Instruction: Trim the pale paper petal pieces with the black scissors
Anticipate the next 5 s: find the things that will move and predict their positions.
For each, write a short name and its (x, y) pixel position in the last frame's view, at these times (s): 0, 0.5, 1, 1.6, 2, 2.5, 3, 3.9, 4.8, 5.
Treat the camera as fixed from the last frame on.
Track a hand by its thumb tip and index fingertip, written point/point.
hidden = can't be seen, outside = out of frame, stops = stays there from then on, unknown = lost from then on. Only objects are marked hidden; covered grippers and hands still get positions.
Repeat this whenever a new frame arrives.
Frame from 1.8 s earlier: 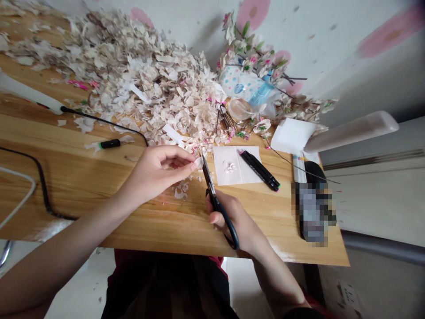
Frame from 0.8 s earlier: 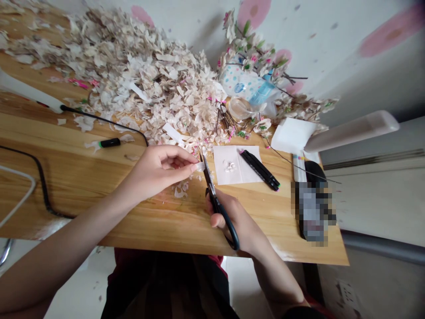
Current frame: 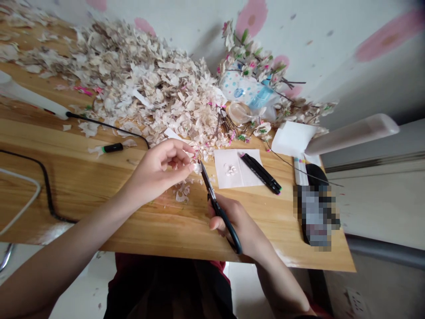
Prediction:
black scissors: (214, 202) (213, 202) (212, 202) (215, 203) (213, 207) (212, 207) (213, 208) (215, 204) (221, 197) (223, 192)
pale paper petal piece: (197, 167) (193, 165) (191, 165) (190, 163) (191, 165) (192, 167) (191, 169) (191, 171) (199, 204) (201, 202)
left hand: (195, 166)/(192, 154) (198, 169)/(193, 156) (197, 169)/(192, 155) (194, 167)/(190, 152) (195, 171)/(192, 156) (197, 177)/(196, 161) (195, 181)/(196, 163) (195, 175)/(196, 161) (199, 208)/(210, 180) (199, 203)/(210, 181)
right hand: (211, 224)/(217, 219) (203, 220)/(214, 218) (197, 216)/(214, 218) (200, 213)/(217, 218) (212, 231)/(211, 221) (213, 234)/(209, 220) (213, 234)/(213, 223) (203, 217)/(212, 219) (197, 201)/(204, 205) (199, 199)/(206, 200)

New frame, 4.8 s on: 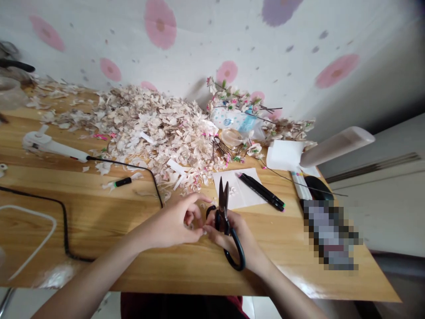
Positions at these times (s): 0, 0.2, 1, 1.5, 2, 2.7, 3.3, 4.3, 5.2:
black scissors: (224, 220) (225, 215) (233, 211) (233, 209) (228, 210) (210, 232) (210, 234) (210, 234) (209, 238)
pale paper petal piece: (204, 229) (206, 227) (210, 216) (210, 215) (206, 206) (198, 197) (200, 201) (200, 201) (195, 207)
left hand: (204, 233)/(213, 204) (204, 228)/(212, 205) (208, 220)/(206, 224) (210, 218)/(207, 221) (206, 207)/(202, 216) (195, 200)/(191, 206) (198, 203)/(192, 207) (199, 204)/(192, 210) (195, 209)/(188, 214)
right hand: (201, 226)/(209, 230) (203, 224)/(210, 224) (212, 213)/(216, 218) (211, 213)/(215, 216) (229, 217)/(211, 217) (211, 267)/(201, 242) (217, 262)/(199, 242) (221, 262)/(202, 251) (212, 269)/(207, 255)

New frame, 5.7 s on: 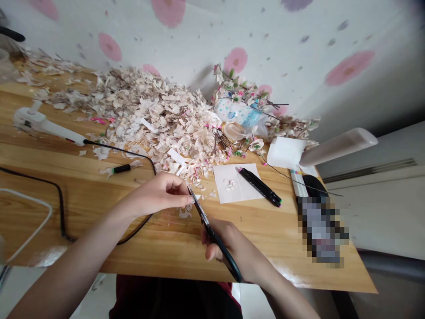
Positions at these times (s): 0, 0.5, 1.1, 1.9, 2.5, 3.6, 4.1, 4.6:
black scissors: (208, 228) (210, 224) (226, 204) (223, 204) (228, 198) hidden (231, 178) (227, 181)
pale paper petal piece: (194, 198) (195, 199) (205, 210) (205, 210) (211, 202) (194, 170) (183, 189) (199, 183)
left hand: (194, 201)/(187, 206) (196, 202)/(190, 205) (203, 217)/(200, 212) (205, 214)/(206, 203) (210, 202)/(201, 209) (191, 173)/(184, 186) (186, 194)/(184, 193) (196, 178)/(193, 181)
right hand: (201, 253)/(206, 246) (208, 239)/(210, 245) (206, 212)/(207, 210) (202, 213)/(208, 213) (209, 203)/(212, 207) unknown

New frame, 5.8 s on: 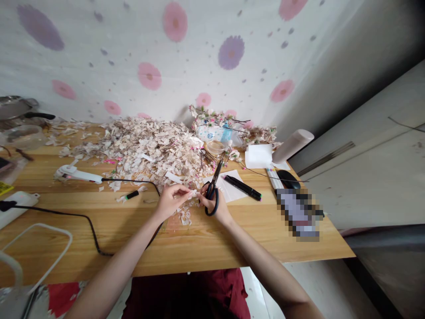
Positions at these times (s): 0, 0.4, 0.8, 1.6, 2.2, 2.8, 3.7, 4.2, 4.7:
left hand: (193, 193)/(191, 194) (192, 192)/(190, 195) (198, 200)/(195, 194) (192, 197)/(196, 194) (195, 194)/(195, 193) stops

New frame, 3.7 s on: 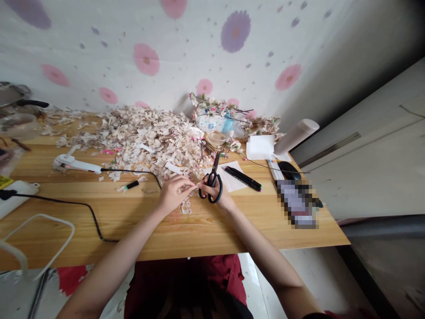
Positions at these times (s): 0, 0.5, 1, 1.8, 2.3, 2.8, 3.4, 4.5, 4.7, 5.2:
pale paper petal piece: (197, 185) (196, 185) (198, 184) (198, 186) (198, 186) (198, 186) (198, 185) (198, 185) (198, 183) (190, 179)

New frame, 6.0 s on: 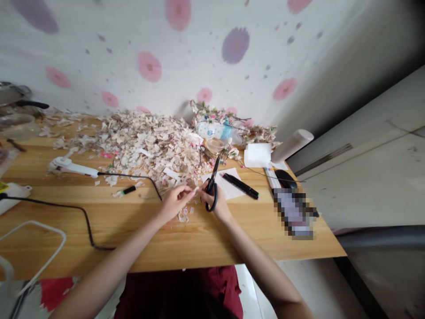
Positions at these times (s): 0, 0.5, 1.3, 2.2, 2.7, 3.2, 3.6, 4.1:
black scissors: (212, 184) (207, 186) (196, 198) (204, 192) (203, 192) (202, 190) (191, 203) (190, 204)
pale paper petal piece: (197, 190) (194, 191) (184, 182) (195, 191) (194, 188) (186, 182) (177, 177) (178, 180)
left hand: (194, 192)/(193, 195) (193, 192)/(191, 192) (185, 184)/(183, 184) (196, 194)/(192, 191) (195, 191)/(192, 192) (187, 185)/(185, 184) (177, 177)/(176, 181) (180, 180)/(177, 184)
right hand: (195, 189)/(202, 189) (193, 188)/(199, 191) (190, 199)/(190, 205) (193, 192)/(197, 195) (194, 193)/(197, 196) (200, 192)/(195, 204) (181, 209)/(189, 212) (182, 211)/(186, 212)

